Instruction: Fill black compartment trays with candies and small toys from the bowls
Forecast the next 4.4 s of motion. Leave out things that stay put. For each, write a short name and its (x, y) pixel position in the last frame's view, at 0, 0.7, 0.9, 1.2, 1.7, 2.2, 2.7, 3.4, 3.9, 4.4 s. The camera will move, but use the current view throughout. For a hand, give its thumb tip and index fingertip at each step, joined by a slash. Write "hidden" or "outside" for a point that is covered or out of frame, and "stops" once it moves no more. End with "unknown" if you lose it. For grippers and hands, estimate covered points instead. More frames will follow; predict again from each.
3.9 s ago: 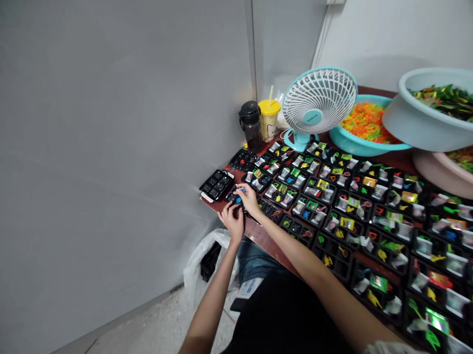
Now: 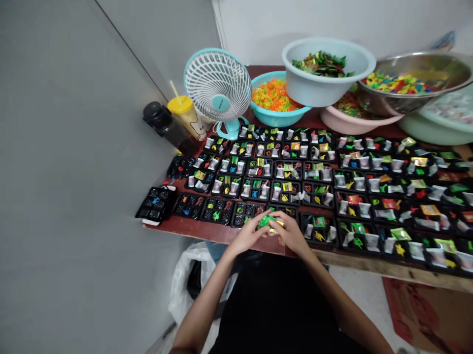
green candy packets: (269, 223) (244, 210) (245, 209) (246, 210) (241, 206) (245, 207) (245, 210) (215, 206) (234, 212) (215, 202)
left hand: (272, 228)/(272, 210) (251, 209)/(247, 212) (250, 208)/(249, 206) (245, 211)/(249, 204) (245, 205)/(246, 202) (249, 205)/(250, 205) (248, 206)/(249, 207) (219, 202)/(220, 199) (238, 208)/(236, 205) (214, 205)/(211, 205)
right hand: (270, 222)/(267, 218) (285, 209)/(288, 210) (286, 209)/(287, 209) (287, 208)/(288, 207) (286, 211)/(289, 213) (288, 210)/(289, 213) (288, 209)/(292, 214) (283, 203)/(290, 206) (280, 197)/(274, 197) (259, 215)/(257, 200)

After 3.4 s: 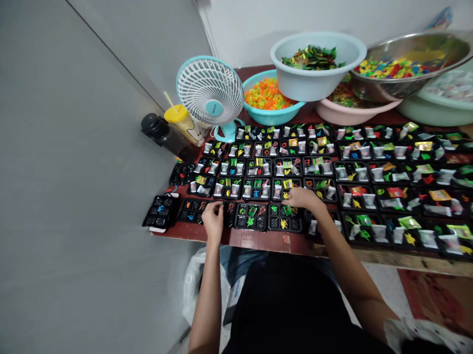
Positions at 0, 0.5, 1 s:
green candy packets: (217, 209) (236, 214) (217, 206)
left hand: (221, 205)/(222, 203) (240, 210)/(237, 207) (215, 209)/(213, 209)
right hand: (284, 202)/(292, 204) (280, 196)/(275, 196) (260, 215)/(257, 201)

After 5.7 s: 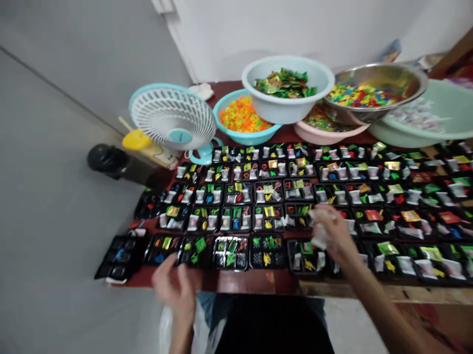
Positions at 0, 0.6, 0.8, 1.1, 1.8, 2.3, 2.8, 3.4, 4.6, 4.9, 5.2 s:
handful of white candy packets: (320, 229) (286, 237) (286, 236) (287, 238) (291, 247) (285, 258) (286, 256) (321, 248) (300, 259) (300, 266) (303, 263)
left hand: (191, 264)/(184, 256) (259, 264)/(261, 266) (252, 260)/(250, 266) (255, 261)/(249, 269) (253, 256)/(253, 255) (256, 269)/(257, 268) (260, 264)/(259, 250) (298, 257)/(291, 245) (294, 251)/(294, 246) stops
right hand: (305, 222)/(305, 216) (279, 240)/(282, 231) (280, 240)/(283, 231) (279, 240)/(281, 231) (284, 246)/(285, 238) (283, 259)/(281, 253) (286, 258)/(280, 251) (312, 248)/(315, 236) (307, 266)/(296, 258) (298, 270)/(300, 264) (296, 265)/(302, 260)

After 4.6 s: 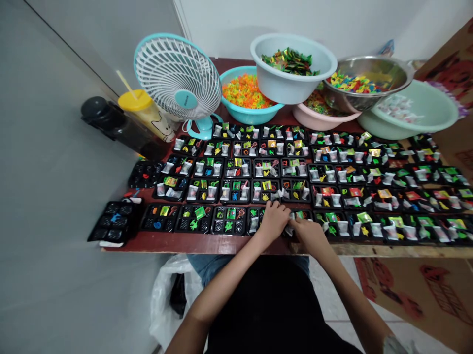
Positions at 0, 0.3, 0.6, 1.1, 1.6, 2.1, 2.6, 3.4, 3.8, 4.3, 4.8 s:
handful of white candy packets: (293, 225) (293, 231) (295, 229) (293, 226) (297, 222) (236, 228) (242, 222) (238, 225) (226, 238) (200, 223) (199, 222)
left hand: (289, 217)/(289, 215) (288, 220)/(288, 217) (288, 220)/(288, 217) (285, 217)/(289, 209) (210, 222)/(211, 215) (216, 230)/(216, 228) (216, 230)/(216, 230) (219, 233)/(220, 232) (230, 239)/(227, 230) (181, 228)/(173, 218) (182, 233)/(180, 225)
right hand: (299, 230)/(290, 224) (291, 234)/(293, 230) (289, 231)/(294, 227) (291, 229)/(291, 219) (290, 221)/(293, 215) (235, 231)/(232, 228) (239, 225)/(240, 219) (238, 229)/(233, 215) (226, 242)/(219, 227) (206, 223)/(197, 221) (205, 222)/(195, 226)

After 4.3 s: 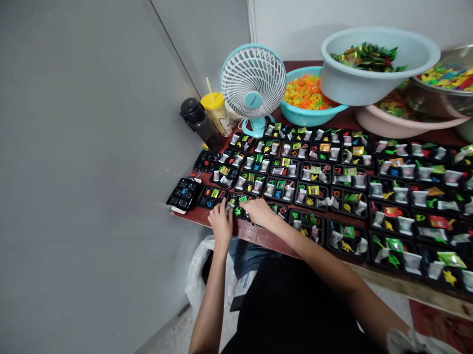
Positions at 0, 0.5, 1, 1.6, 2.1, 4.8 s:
handful of white candy packets: (246, 209) (245, 208) (254, 201) (261, 221) (277, 220) hidden
left hand: (230, 209)/(224, 199) (230, 213)/(229, 207) (246, 217)/(243, 209) (266, 223)/(265, 220) (199, 199)/(196, 199) (204, 206)/(199, 205)
right hand: (252, 210)/(243, 207) (250, 209)/(241, 210) (254, 197)/(252, 199) (266, 212)/(266, 203) (272, 220)/(267, 214) (280, 194)/(270, 192)

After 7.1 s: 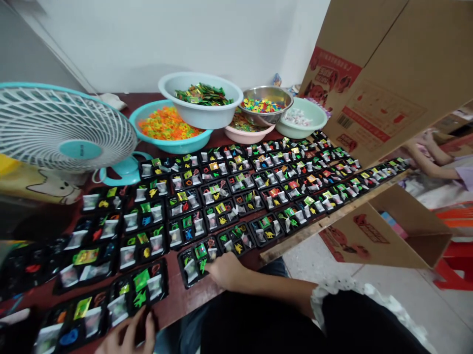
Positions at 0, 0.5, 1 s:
black tray with green toy: (137, 292) (138, 291) (154, 287)
black tray with green toy: (200, 261) (209, 255) (211, 254)
left hand: (150, 315)/(141, 307) (152, 312)/(148, 304) (165, 309)/(169, 297)
right hand: (211, 272)/(212, 273) (221, 267)/(221, 267) (220, 269)/(220, 269)

